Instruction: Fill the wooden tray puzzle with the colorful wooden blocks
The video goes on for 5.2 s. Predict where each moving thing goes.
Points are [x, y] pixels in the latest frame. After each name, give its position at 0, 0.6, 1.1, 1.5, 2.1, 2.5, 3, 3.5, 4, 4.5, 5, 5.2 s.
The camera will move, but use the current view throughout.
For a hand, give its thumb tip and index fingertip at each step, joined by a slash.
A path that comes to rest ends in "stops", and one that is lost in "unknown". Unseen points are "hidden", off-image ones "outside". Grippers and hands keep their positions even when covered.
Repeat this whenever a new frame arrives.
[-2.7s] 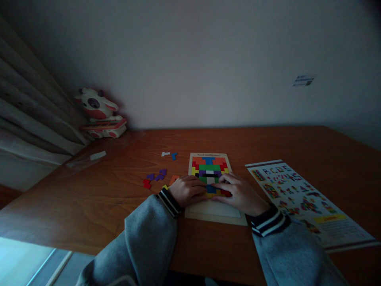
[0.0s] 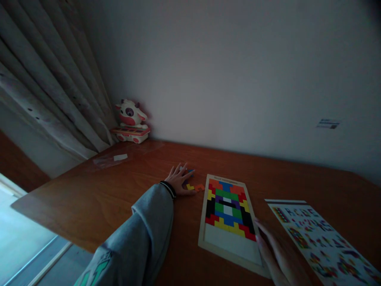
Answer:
orange U-shaped block: [199, 188] [200, 187] [196, 200] [193, 195] [224, 214] [210, 235] [212, 238] stops
purple T-shaped block: [180, 189] [180, 189] [180, 189] [180, 189] [180, 189] [180, 189] [180, 192] [179, 195] [178, 192] [183, 190] [213, 214] [213, 215]
blue T-shaped block: [191, 177] [193, 186] [190, 195] stops
yellow T-shaped block: [190, 188] [190, 195] [191, 204] stops
left hand: [195, 195]/[195, 172] [195, 200]/[202, 190] [187, 213]/[195, 201] [191, 194]/[194, 193] [218, 216]/[218, 211] [207, 200]/[208, 199] [201, 197]/[203, 196] [184, 201]/[188, 191] [181, 192]/[183, 188] [190, 190]/[187, 188] [212, 204]/[217, 199] [214, 206]/[220, 204]
right hand: [261, 246]/[255, 222] [253, 203]/[249, 193] [247, 196]/[245, 189] [247, 197]/[243, 190] [222, 220]/[220, 213] [214, 235]/[213, 233] [219, 226]/[216, 226] [233, 208]/[230, 205] [233, 208]/[230, 204] [231, 209]/[228, 205] [220, 225]/[216, 215] [220, 222]/[215, 217]

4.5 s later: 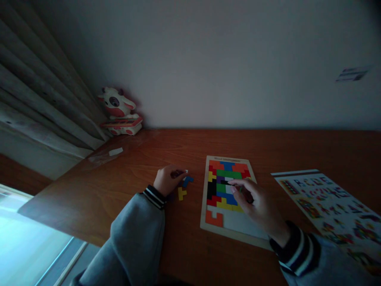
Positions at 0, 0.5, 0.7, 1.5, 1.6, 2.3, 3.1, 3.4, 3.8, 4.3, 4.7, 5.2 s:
purple T-shaped block: [180, 176] [212, 197] [212, 198] [212, 208] [212, 209] [212, 213] [211, 210] stops
blue T-shaped block: [188, 181] [188, 181] [188, 181] [188, 181] [188, 181] [188, 181] [188, 181] [191, 181] [210, 191] [226, 187] [234, 204] [222, 217]
left hand: [188, 174]/[185, 173] [211, 187]/[216, 180] [213, 189]/[220, 185] [202, 185]/[204, 185] [202, 185]/[203, 185] [201, 184]/[203, 183] [188, 186]/[194, 179] [193, 187]/[195, 176] [208, 205]/[211, 191] [198, 186]/[202, 184] [195, 181]/[196, 181] [192, 177]/[190, 179]
right hand: [232, 189]/[229, 185] [221, 207]/[215, 197] [220, 204]/[215, 200] [212, 204]/[209, 204] [212, 205]/[209, 203] [210, 205]/[209, 191] [225, 187]/[222, 181] [225, 186]/[222, 181] [216, 197]/[213, 187] [224, 188]/[227, 189] [236, 208]/[226, 197] [228, 232]/[219, 216]

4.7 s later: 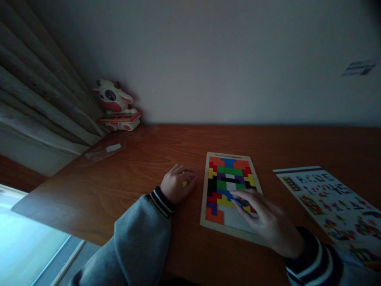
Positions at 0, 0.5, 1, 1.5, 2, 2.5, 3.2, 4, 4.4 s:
blue T-shaped block: [237, 201] [224, 214] [222, 216] [223, 213] stops
yellow T-shaped block: [185, 184] [185, 184] [185, 184] [185, 191] [236, 213] [246, 210] [232, 216] [235, 220] [235, 220]
red Z-shaped block: [170, 177] [170, 177] [170, 177] [170, 177] [170, 177] [170, 177] [170, 177] [169, 176] [211, 199]
left hand: [196, 178]/[197, 178] [192, 174]/[191, 176] [177, 175]/[180, 172] [187, 198]/[190, 185] [237, 226]/[237, 206] [227, 222]/[230, 203] [170, 201]/[172, 189] [171, 183]/[170, 171] [207, 207]/[212, 193]
right hand: [238, 205]/[228, 195] [230, 229]/[221, 213] [232, 234]/[222, 209] [236, 233]/[230, 210] [242, 227]/[238, 215] [251, 220]/[250, 210] [237, 224]/[234, 214] [242, 224]/[240, 218] [253, 221]/[250, 208]

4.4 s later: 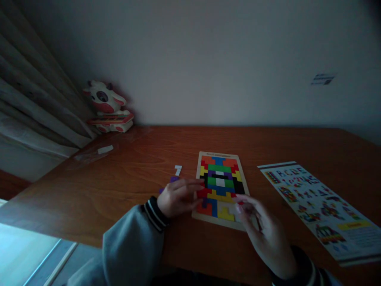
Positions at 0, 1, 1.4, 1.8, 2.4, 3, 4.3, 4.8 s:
red Z-shaped block: [202, 193] [236, 213] [237, 212] [238, 216] stops
small purple L-shaped block: [174, 180] [174, 180] [174, 180] [174, 180] [174, 180] [201, 192] [222, 205] [222, 205]
small purple L-shaped block: [162, 191] [162, 191] [162, 191] hidden hidden hidden [167, 190] [196, 190]
left hand: [199, 201]/[204, 188] [223, 230]/[224, 223] [222, 227]/[223, 222] [194, 193]/[197, 191] [172, 188]/[176, 178] [197, 199]/[198, 190] [165, 195]/[169, 186] [194, 196]/[198, 187]
right hand: [239, 210]/[237, 200] [238, 212]/[237, 209] [244, 207]/[238, 207] [239, 213]/[235, 207] [240, 213]/[236, 208] [249, 208]/[245, 202] stops

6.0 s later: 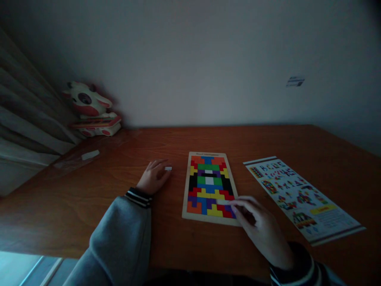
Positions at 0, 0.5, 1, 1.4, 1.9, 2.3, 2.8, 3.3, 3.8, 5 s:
small purple L-shaped block: [231, 210] [238, 214] stops
small white rectangular block: hidden hidden hidden hidden hidden hidden hidden [172, 188] [193, 190] [236, 188]
left hand: [170, 171]/[172, 164] [169, 172]/[170, 167] [171, 174]/[172, 169] [171, 174]/[172, 168] [171, 175]/[172, 168] [171, 175]/[172, 169] [170, 177]/[172, 174] [174, 185]/[175, 182] [195, 190]/[193, 186] [176, 170]/[181, 168]
right hand: [234, 208]/[231, 206] [234, 206]/[229, 204] [232, 204]/[230, 201] [232, 205]/[228, 203] [232, 204]/[230, 202] [233, 204]/[230, 203] [233, 205]/[231, 203] [232, 205]/[229, 203] [228, 195]/[225, 190] [237, 185]/[239, 187]

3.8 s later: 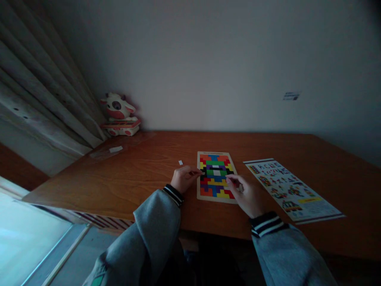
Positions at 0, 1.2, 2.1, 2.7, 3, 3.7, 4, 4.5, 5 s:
small white rectangular block: [201, 172] [234, 175] [230, 178] [233, 178] [231, 177] [229, 180] [229, 177] [228, 184] [228, 184]
left hand: [202, 175]/[201, 173] [186, 164]/[190, 163] [200, 170]/[201, 169] [210, 181]/[212, 181] [209, 179]/[211, 178] [209, 180]/[211, 182] [215, 176]/[217, 179] [219, 186]/[223, 185] [224, 193]/[226, 191]
right hand: [228, 181]/[226, 178] [236, 174]/[238, 178] [232, 178]/[231, 176] [234, 177]/[234, 177] [231, 174]/[231, 176] [231, 178]/[230, 181] [231, 174]/[231, 178] [231, 181]/[229, 185] [230, 183]/[230, 187]

